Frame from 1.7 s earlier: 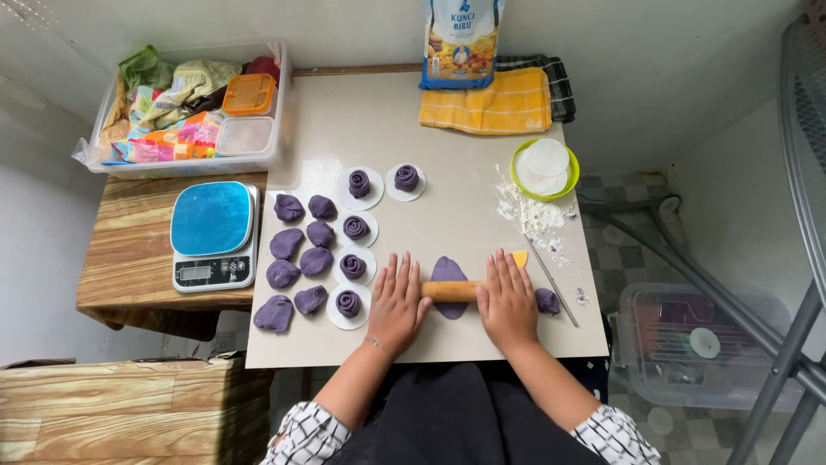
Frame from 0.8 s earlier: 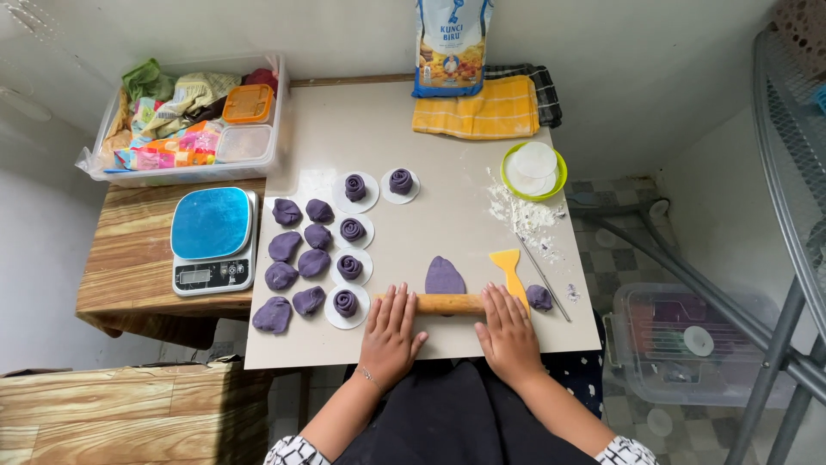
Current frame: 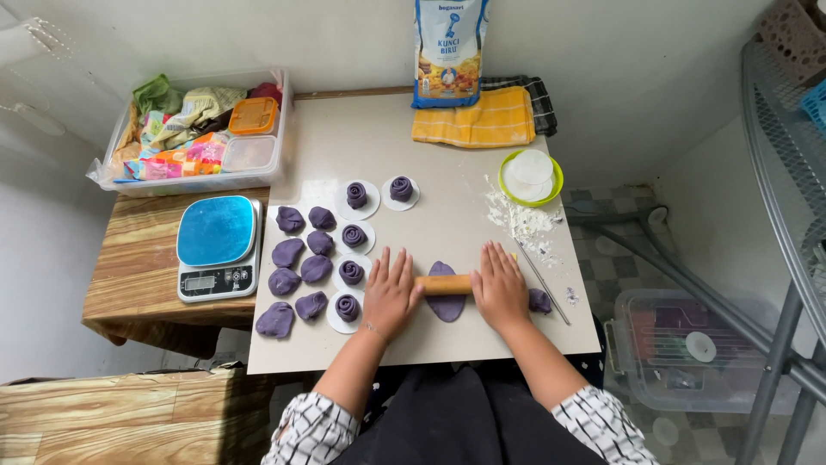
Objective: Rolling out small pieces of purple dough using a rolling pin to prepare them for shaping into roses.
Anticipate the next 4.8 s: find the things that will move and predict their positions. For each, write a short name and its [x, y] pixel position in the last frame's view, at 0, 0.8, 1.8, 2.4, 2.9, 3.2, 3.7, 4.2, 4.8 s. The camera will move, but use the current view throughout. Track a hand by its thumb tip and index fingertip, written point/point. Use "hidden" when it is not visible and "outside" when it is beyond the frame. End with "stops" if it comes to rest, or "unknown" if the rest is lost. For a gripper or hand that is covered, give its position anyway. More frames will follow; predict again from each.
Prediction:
wooden rolling pin: [447, 285] [444, 295] [444, 277] [444, 290] [444, 299] [446, 299] [445, 286] [444, 290] [445, 309]
left hand: [424, 286]/[410, 257] [422, 311]/[405, 276] [421, 274]/[403, 246] [419, 303]/[401, 271] [419, 324]/[403, 290] [425, 284]/[415, 252] [422, 256]/[416, 231] [423, 264]/[416, 241] [428, 305]/[418, 276]
right hand: [472, 273]/[483, 249] [471, 295]/[484, 267] [470, 263]/[482, 237] [472, 292]/[483, 261] [472, 308]/[484, 277] [465, 267]/[475, 240] [460, 240]/[467, 221] [460, 250]/[467, 230] [462, 295]/[469, 269]

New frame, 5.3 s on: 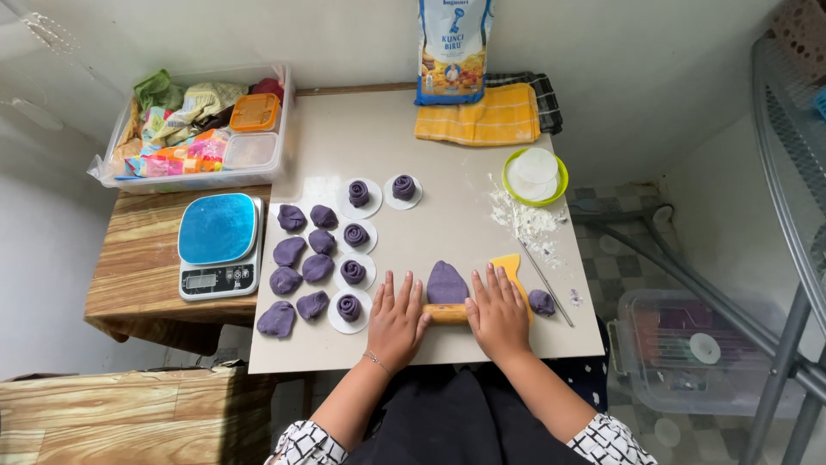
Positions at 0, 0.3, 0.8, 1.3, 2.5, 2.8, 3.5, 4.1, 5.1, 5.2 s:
wooden rolling pin: [447, 313] [448, 292] [448, 287] [447, 314] [447, 289] [447, 307] [447, 285] [446, 279] [446, 279] [445, 272]
left hand: [431, 314]/[419, 283] [429, 268]/[418, 245] [428, 260]/[416, 240] [431, 319]/[418, 287] [427, 267]/[416, 245] [430, 307]/[419, 279] [428, 260]/[413, 237] [426, 250]/[410, 227] [431, 255]/[414, 235] [428, 242]/[411, 224]
right hand: [468, 302]/[473, 273] [466, 256]/[473, 231] [466, 249]/[474, 224] [469, 308]/[474, 278] [465, 257]/[477, 229] [468, 299]/[474, 268] [467, 254]/[477, 227] [464, 244]/[476, 219] [466, 249]/[478, 222] [466, 236]/[478, 211]

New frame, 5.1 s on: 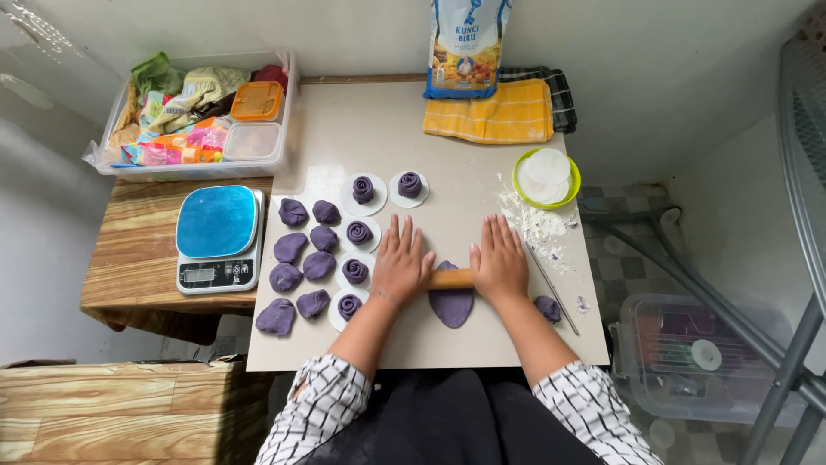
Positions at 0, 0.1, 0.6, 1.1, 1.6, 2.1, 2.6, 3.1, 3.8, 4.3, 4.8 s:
wooden rolling pin: [450, 279] [450, 272] [453, 291] [455, 323] [452, 281] [453, 298] [450, 270] [451, 286] [453, 267] [453, 298] [452, 272]
left hand: [437, 254]/[420, 232] [433, 240]/[417, 220] [435, 282]/[422, 257] [431, 351]/[424, 317] [439, 262]/[424, 236] [442, 303]/[425, 272] [433, 246]/[417, 220] [434, 283]/[421, 253] [435, 241]/[418, 215] [431, 319]/[418, 281] [433, 261]/[418, 234]
right hand: [473, 249]/[486, 221] [473, 236]/[487, 209] [476, 276]/[484, 249] [482, 351]/[487, 315] [475, 256]/[489, 229] [478, 293]/[488, 264] [474, 241]/[489, 215] [472, 278]/[484, 248] [474, 237]/[490, 209] [475, 304]/[485, 273] [470, 252]/[482, 228]

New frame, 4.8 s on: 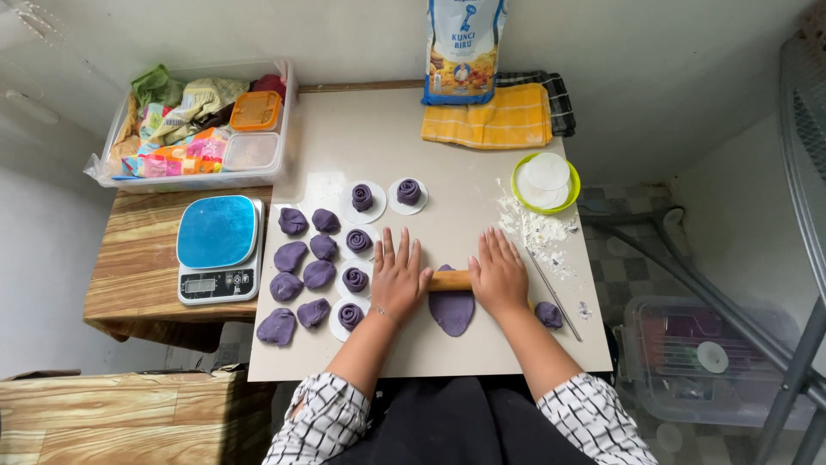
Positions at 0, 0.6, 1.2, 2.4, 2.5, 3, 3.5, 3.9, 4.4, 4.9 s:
wooden rolling pin: [452, 280] [451, 291] [454, 305] [451, 319] [450, 319] [451, 293] [453, 318] [452, 298] [454, 319] [451, 309]
left hand: [433, 269]/[417, 242] [436, 297]/[423, 265] [428, 325]/[425, 295] [430, 316]/[420, 287] [429, 312]/[420, 283] [430, 267]/[416, 242] [439, 323]/[424, 286] [434, 280]/[418, 254] [437, 326]/[423, 289] [438, 309]/[422, 277]
right hand: [470, 259]/[482, 235] [473, 280]/[484, 255] [473, 313]/[483, 282] [470, 312]/[481, 280] [470, 306]/[480, 276] [467, 257]/[480, 231] [476, 311]/[485, 281] [472, 271]/[484, 245] [477, 318]/[485, 288] [475, 299]/[483, 271]

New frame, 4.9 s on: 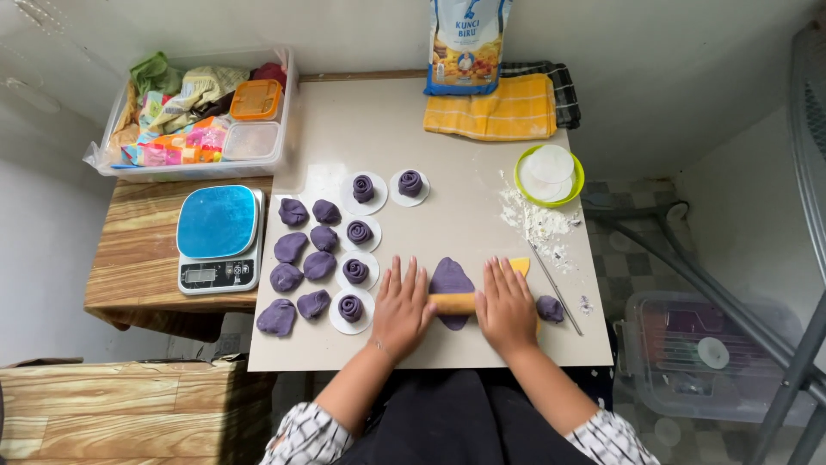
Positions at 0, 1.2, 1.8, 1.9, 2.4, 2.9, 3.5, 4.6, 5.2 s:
wooden rolling pin: [453, 304] [454, 306] [450, 273] [452, 284] [450, 275] [450, 278] [451, 289] [450, 290] [457, 293]
left hand: [439, 304]/[424, 271] [439, 319]/[423, 279] [439, 246]/[419, 218] [438, 265]/[419, 237] [436, 248]/[423, 218] [436, 258]/[418, 228] [438, 284]/[419, 253] stops
right hand: [476, 293]/[485, 265] [476, 306]/[489, 274] [471, 245]/[488, 219] [472, 264]/[485, 238] [471, 247]/[487, 222] [469, 259]/[483, 230] [450, 308]/[448, 271] [441, 259]/[445, 250] [478, 255]/[487, 243]

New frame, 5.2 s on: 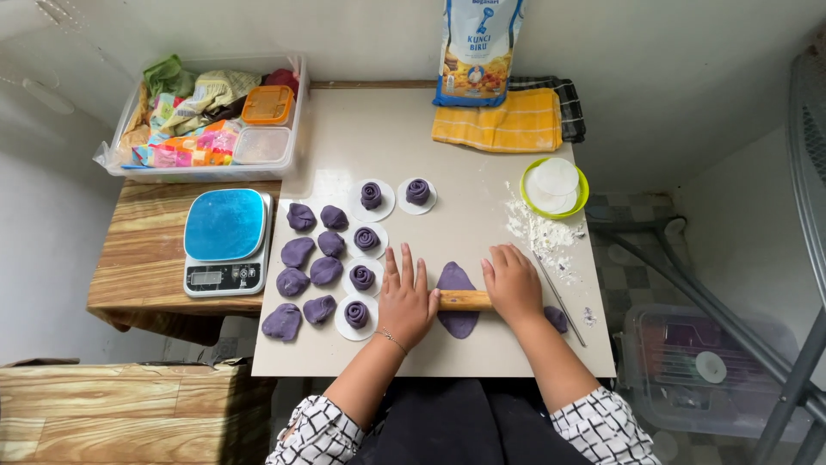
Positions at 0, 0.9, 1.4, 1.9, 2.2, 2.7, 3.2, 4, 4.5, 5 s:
wooden rolling pin: [461, 300] [457, 322] [458, 311] [458, 308] [458, 323] [461, 312] [460, 331] [460, 321] [457, 289] [460, 316]
left hand: [440, 291]/[420, 262] [440, 330]/[425, 292] [442, 309]/[426, 275] [446, 305]/[427, 269] [445, 340]/[430, 297] [446, 312]/[430, 275] [441, 352]/[432, 311] [445, 331]/[430, 294] [446, 263]/[429, 236] [444, 329]/[431, 291]
right hand: [482, 262]/[491, 251] [486, 314]/[494, 286] [481, 293]/[492, 266] [481, 285]/[495, 258] [482, 317]/[491, 289] [483, 292]/[498, 262] [483, 333]/[495, 301] [485, 316]/[498, 286] [486, 248]/[505, 223] [483, 313]/[497, 281]

